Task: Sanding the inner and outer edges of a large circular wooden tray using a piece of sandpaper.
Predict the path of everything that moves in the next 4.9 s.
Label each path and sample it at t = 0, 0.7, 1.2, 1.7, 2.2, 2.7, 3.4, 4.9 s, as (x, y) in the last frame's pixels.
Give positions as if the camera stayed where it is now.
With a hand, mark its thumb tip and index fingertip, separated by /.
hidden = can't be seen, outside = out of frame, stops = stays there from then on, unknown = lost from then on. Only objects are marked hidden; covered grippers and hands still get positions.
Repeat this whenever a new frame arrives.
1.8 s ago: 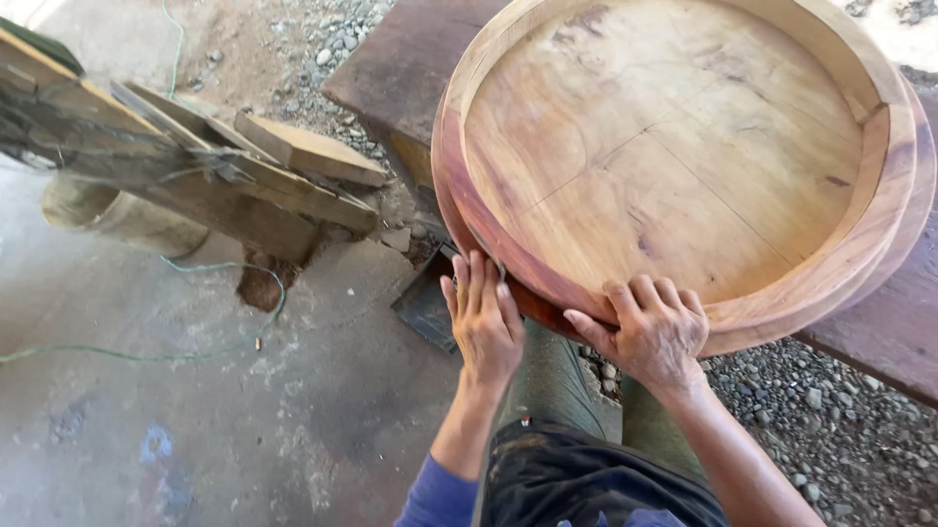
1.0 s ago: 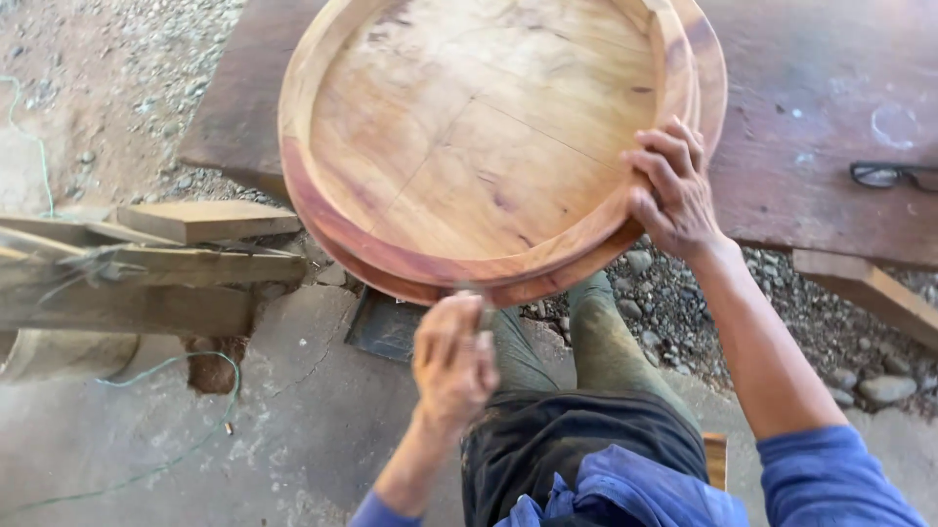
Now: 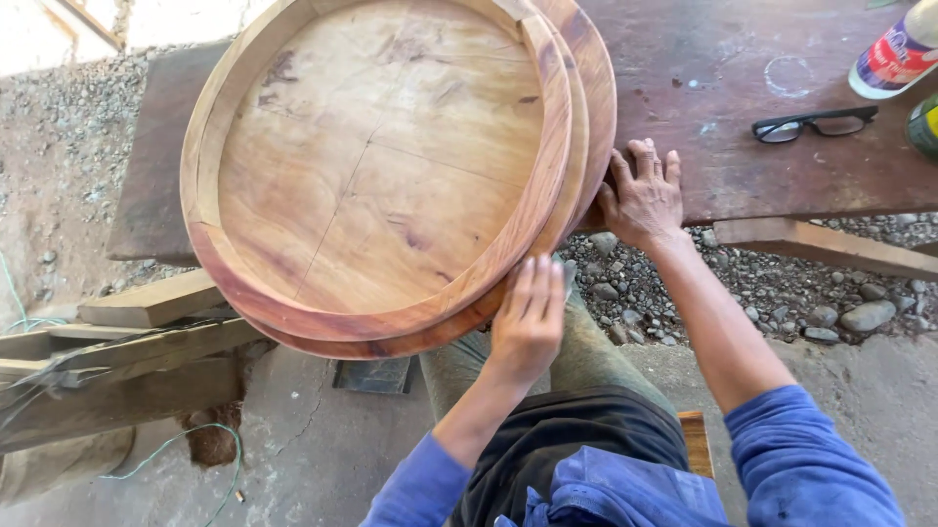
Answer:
small gray piece of sandpaper: (560, 275) (600, 210) (497, 339) (497, 330) (468, 315) (477, 295) (515, 267) (544, 227)
left hand: (551, 295)/(554, 263) (588, 225)/(587, 195) (487, 322)/(498, 313) (478, 341)/(484, 328) (462, 305)/(458, 292) (494, 281)/(468, 292) (529, 242)/(505, 248) (556, 204)/(531, 211)
right hand: (603, 186)/(616, 147) (603, 180)/(612, 153) (589, 229)/(591, 212) (530, 315)/(525, 317) (544, 282)/(538, 281) (575, 168)/(598, 123) (579, 144)/(594, 133) (579, 144)/(588, 136)

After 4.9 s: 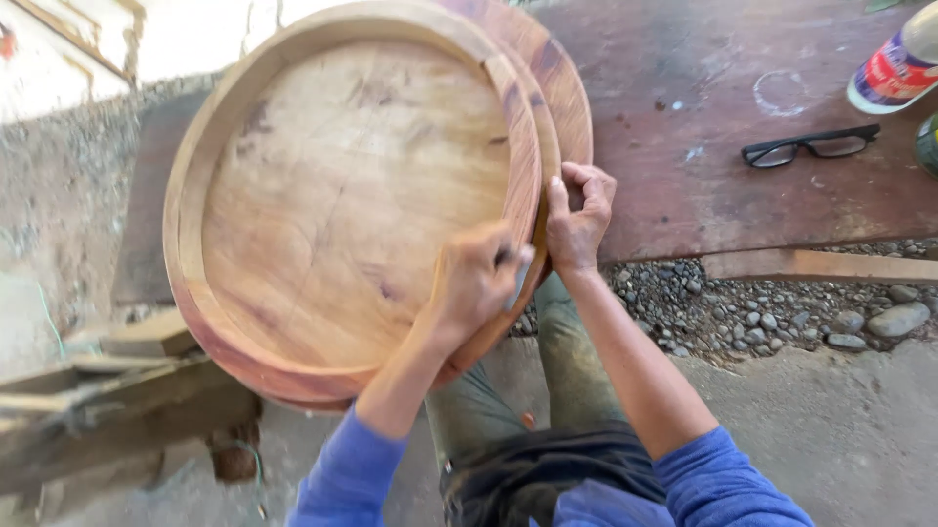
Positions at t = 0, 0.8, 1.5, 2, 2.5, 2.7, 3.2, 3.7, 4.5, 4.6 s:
small gray piece of sandpaper: (516, 272) (293, 408) hidden hidden hidden hidden hidden hidden hidden hidden
left hand: (527, 248)/(501, 257) (298, 389)/(290, 389) (328, 306)/(339, 323) (379, 284)/(385, 297) (399, 282)/(412, 287) (262, 292)/(276, 328) (350, 283)/(341, 317) (250, 273)/(267, 297) (254, 299)/(278, 328) (322, 312)/(333, 335)
right hand: (557, 176)/(566, 166) (556, 174)/(566, 168) (483, 199)/(493, 200) (477, 197)/(495, 206) (477, 196)/(498, 207) (476, 197)/(496, 210) (480, 197)/(499, 208) (491, 196)/(505, 206) (456, 228)/(482, 229) (452, 244)/(478, 245)

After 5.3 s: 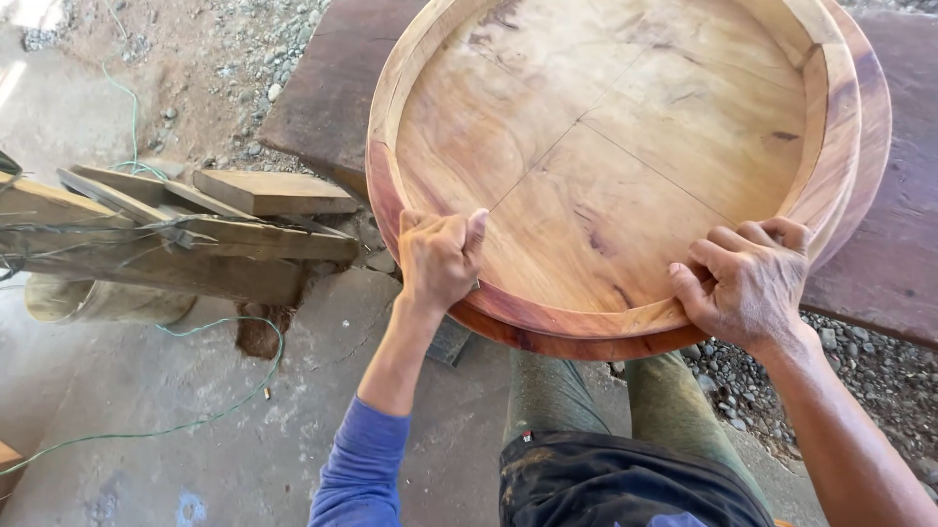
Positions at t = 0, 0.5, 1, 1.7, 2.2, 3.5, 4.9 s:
large round wooden tray: (608, 149) (596, 146) (575, 145) (556, 162) (518, 155) (572, 96) (572, 96)
small gray piece of sandpaper: (473, 283) hidden hidden (455, 284) hidden hidden hidden
left hand: (479, 216)/(463, 247) (507, 219)/(499, 220) (491, 232)/(479, 271) (446, 223)/(436, 250) unknown
right hand: (676, 267)/(696, 274) (673, 263)/(692, 265) (730, 269)/(720, 240) (615, 353)/(621, 299) (716, 257)/(755, 200) (813, 242)/(815, 211) (811, 217)/(830, 184)

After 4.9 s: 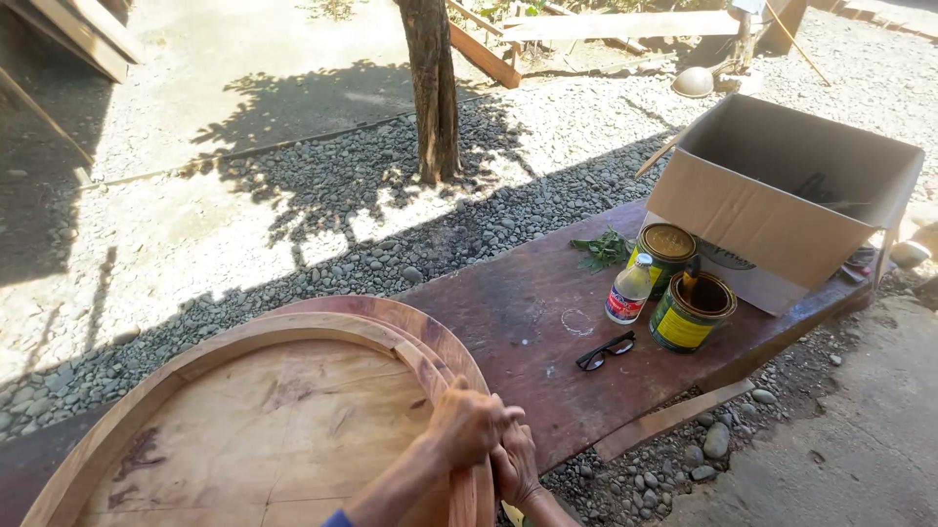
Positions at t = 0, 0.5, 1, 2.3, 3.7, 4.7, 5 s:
large round wooden tray: (256, 468) (256, 468) (256, 468) (256, 468) outside (295, 503) (303, 512)
left hand: (511, 399)/(491, 415) (509, 399)/(491, 404) (490, 353)/(473, 372) (434, 518)/outside outside outside outside
right hand: (489, 440)/(486, 406) (486, 435)/(490, 396) (486, 434)/(496, 389) (489, 472)/(503, 421) (448, 491)/(461, 412) (454, 478)/(468, 404) (453, 475)/(465, 401)

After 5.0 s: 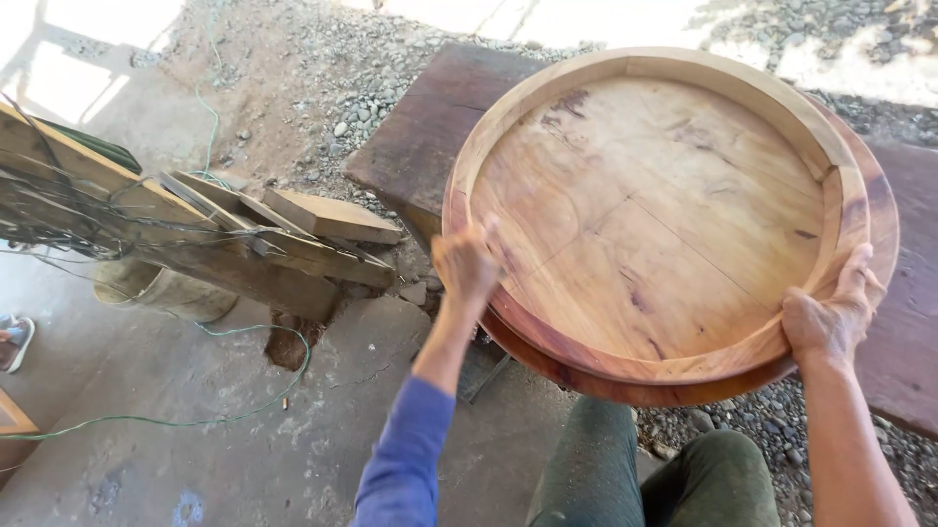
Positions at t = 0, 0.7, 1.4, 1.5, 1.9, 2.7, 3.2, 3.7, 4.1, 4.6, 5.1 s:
large round wooden tray: (654, 220) (647, 211) (652, 216) (649, 218) (650, 216) (634, 216) (636, 214) (642, 211) (638, 212) (636, 210) (638, 218)
left hand: (494, 215)/(486, 244) (502, 233)/(495, 262) (470, 186)/(460, 219) (481, 204)/(476, 231) (464, 180)/(459, 207) (643, 313)/(631, 320) (640, 308)/(632, 314) (608, 288)/(593, 307) (587, 282)/(576, 305) (567, 276)/(559, 297) (617, 288)/(598, 319)
right hand: (794, 293)/(874, 245) (793, 287)/(871, 240) (794, 293)/(871, 242) (794, 294)/(872, 242) (790, 297)/(868, 243) (777, 290)/(852, 238) (776, 289)/(848, 238) (781, 288)/(845, 239) (781, 289)/(853, 241) (778, 289)/(859, 239) (780, 290)/(846, 245)

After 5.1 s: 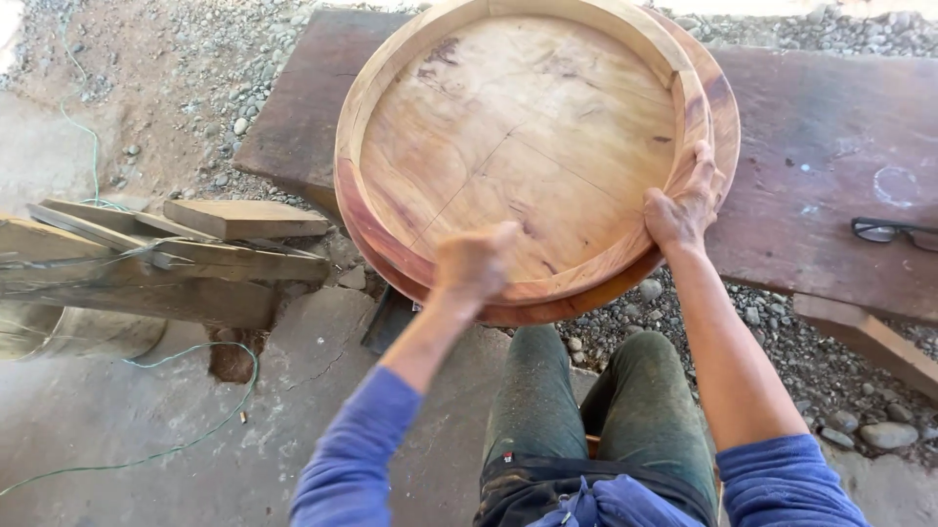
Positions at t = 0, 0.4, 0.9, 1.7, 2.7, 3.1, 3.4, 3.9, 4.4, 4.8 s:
large round wooden tray: (520, 154) (518, 147) (521, 143) (520, 148) (545, 175) (526, 171) (536, 147) (532, 163) stops
small gray piece of sandpaper: hidden hidden hidden hidden hidden hidden hidden (486, 354) (509, 372) (481, 319)
left hand: (506, 223)/(497, 256) (552, 228)/(552, 240) (542, 231)/(541, 248) (438, 206)/(444, 218) (455, 211)/(444, 234) (494, 241)/(490, 252) (466, 222)/(463, 247) (442, 290)/(463, 332) (498, 369)/(500, 357) (497, 344)/(501, 321)
right hand: (655, 194)/(701, 140) (655, 192)/(702, 133) (656, 192)/(701, 133) (655, 191)/(701, 133) (561, 268)/(568, 277) (615, 247)/(624, 263) (639, 243)/(650, 249) (508, 387)/(519, 356) (568, 371)/(557, 368) (629, 215)/(635, 211)

